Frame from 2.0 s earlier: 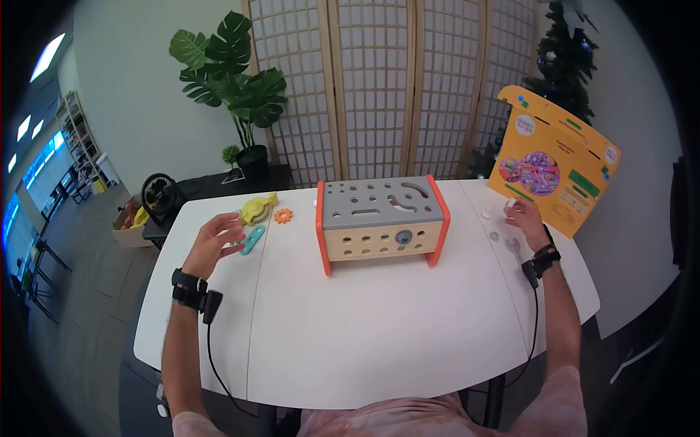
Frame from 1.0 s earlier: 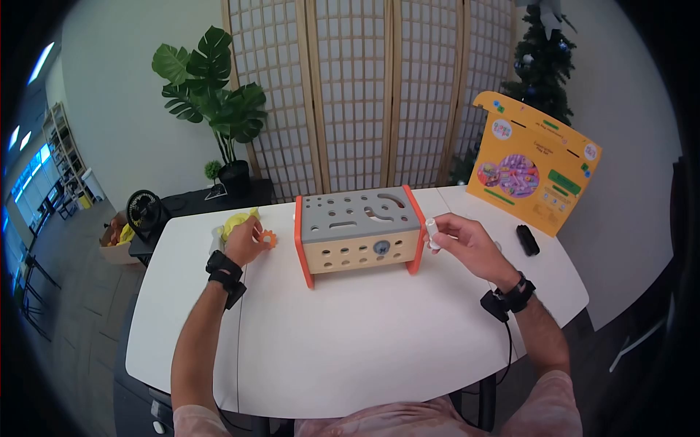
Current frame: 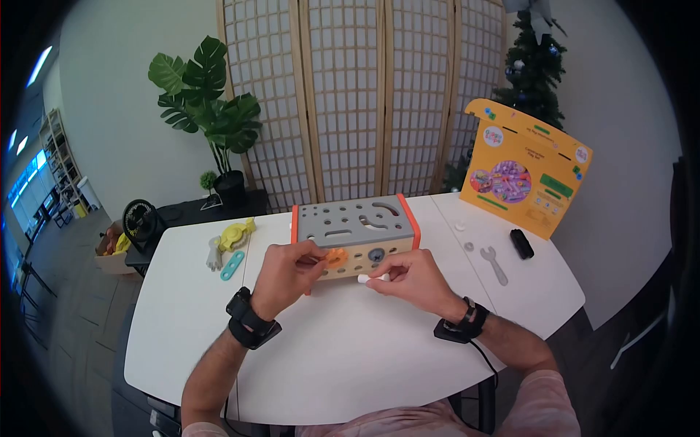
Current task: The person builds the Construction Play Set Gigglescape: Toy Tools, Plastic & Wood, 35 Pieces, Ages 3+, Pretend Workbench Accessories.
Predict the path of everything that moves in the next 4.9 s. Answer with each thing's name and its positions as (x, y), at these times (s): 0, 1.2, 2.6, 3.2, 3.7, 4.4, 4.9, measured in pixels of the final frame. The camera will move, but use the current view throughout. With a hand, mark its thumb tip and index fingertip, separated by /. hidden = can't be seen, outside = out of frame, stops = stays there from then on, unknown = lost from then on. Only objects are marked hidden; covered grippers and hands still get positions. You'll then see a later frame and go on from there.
white toy bolt: (366, 279) (344, 271) stops
white toy bolt: (460, 227) (460, 227) (460, 227) (460, 227) (460, 227) (451, 210) (444, 197)
left hand: (324, 261)/(321, 256) (324, 246)/(319, 221) (334, 271)/(326, 227) (332, 271)/(326, 227) (328, 276)/(327, 227) stops
right hand: (373, 280)/(376, 276) (344, 276)/(346, 261) (345, 270)/(350, 232) (344, 269)/(349, 231) (394, 293)/(406, 293) (468, 230)/(458, 222) (439, 203)/(442, 193)

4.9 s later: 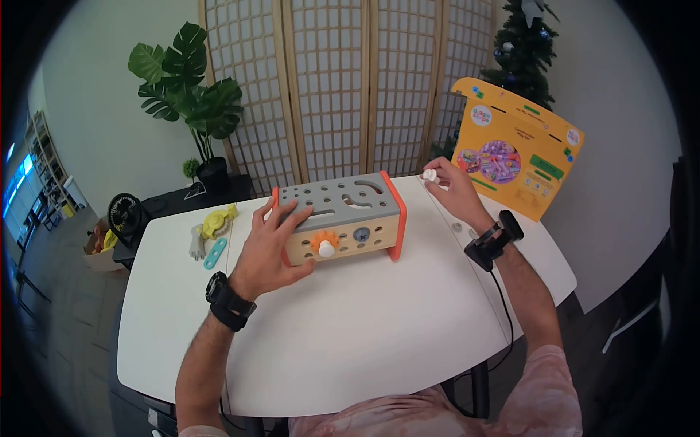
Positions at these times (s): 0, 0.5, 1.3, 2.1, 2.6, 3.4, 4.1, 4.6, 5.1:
white toy bolt: (430, 176) (383, 194) stops
right hand: (425, 182)/(428, 171) (382, 200)/(384, 191) (385, 195)/(383, 193) (379, 198)/(384, 192) (386, 206)/(387, 187) (384, 194)/(386, 193) (385, 195)/(382, 191) (385, 201)/(386, 193) (389, 202)/(384, 185)

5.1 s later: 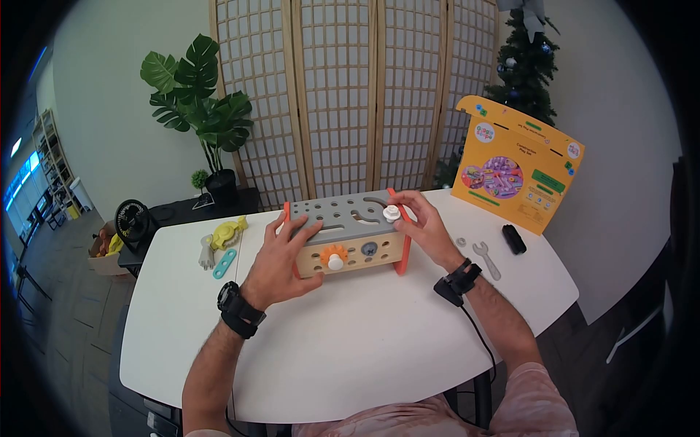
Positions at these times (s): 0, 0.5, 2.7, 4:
white toy bolt: (392, 213) (391, 213) (392, 212) (379, 193)
right hand: (396, 218)/(391, 201) (393, 218)/(391, 205) (384, 220)/(400, 212) (386, 227)/(395, 189)

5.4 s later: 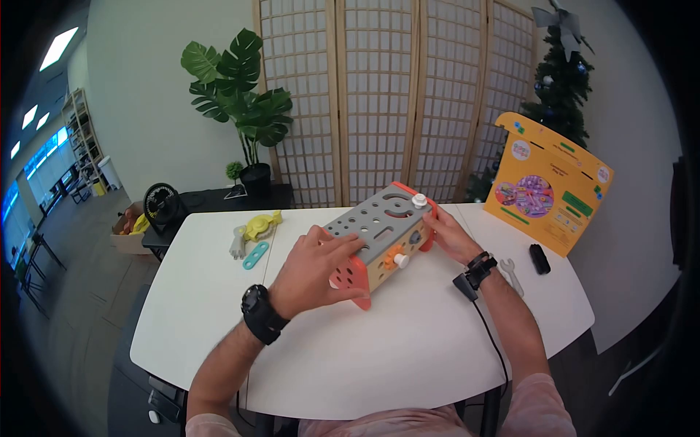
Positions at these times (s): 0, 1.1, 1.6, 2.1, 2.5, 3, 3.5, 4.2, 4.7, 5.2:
yellow toy circular saw: (256, 228) (272, 180) (346, 183) (355, 201) (352, 191) stops
teal three-hole strip: (256, 256) (256, 256) (256, 256) (256, 256) (257, 255) (257, 254) (257, 253) (324, 236) (361, 232) (361, 233)
left hand: (361, 286)/(359, 238) (272, 209)/(268, 219) (337, 213)/(329, 208) (340, 221)/(324, 214) (341, 213)/(325, 207) (335, 217)/(323, 206) (257, 266)/(243, 249) (303, 247)/(304, 232) (342, 241)/(345, 224) (341, 243)/(342, 225)
right hand: (425, 210)/(416, 201) (433, 221)/(423, 207) (433, 221)/(423, 208) (432, 220)/(423, 207) (424, 210)/(416, 199) (425, 212)/(418, 201) (444, 227)/(441, 216) (421, 232)/(416, 228) (389, 240)/(385, 229) (389, 240)/(386, 230)

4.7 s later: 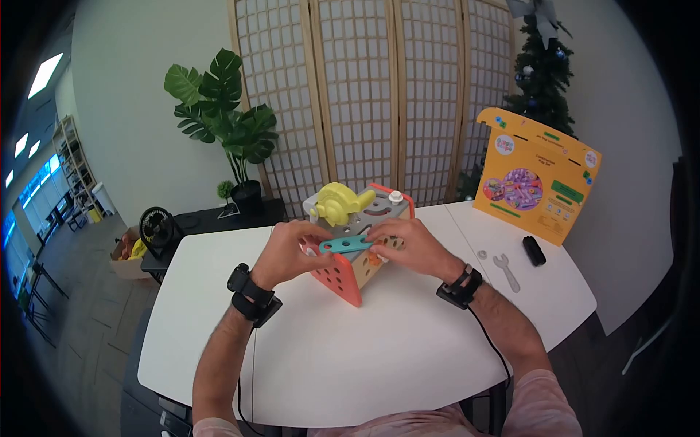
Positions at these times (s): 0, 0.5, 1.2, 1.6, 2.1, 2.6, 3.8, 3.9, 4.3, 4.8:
gray toy nut: (481, 255) (481, 255) (481, 255) (481, 255) (467, 256) (383, 281) stops
gray toy wrench: (507, 272) (507, 272) (507, 272) (507, 272) (507, 272) (507, 272) (498, 261) (501, 276) (433, 260) (395, 266)
left hand: (329, 254)/(330, 237) (328, 256)/(328, 238) (329, 256)/(329, 238) (319, 253)/(321, 235) (279, 309)/(275, 309) (292, 321)/(284, 320) stops
right hand: (375, 249)/(370, 238) (375, 249)/(371, 239) (376, 247)/(372, 238) (401, 238)/(395, 224) (476, 271)/(475, 269) (404, 296)/(386, 281) (508, 261)/(499, 256) (505, 263)/(499, 258) (451, 268)/(451, 267) (411, 267)/(410, 267)

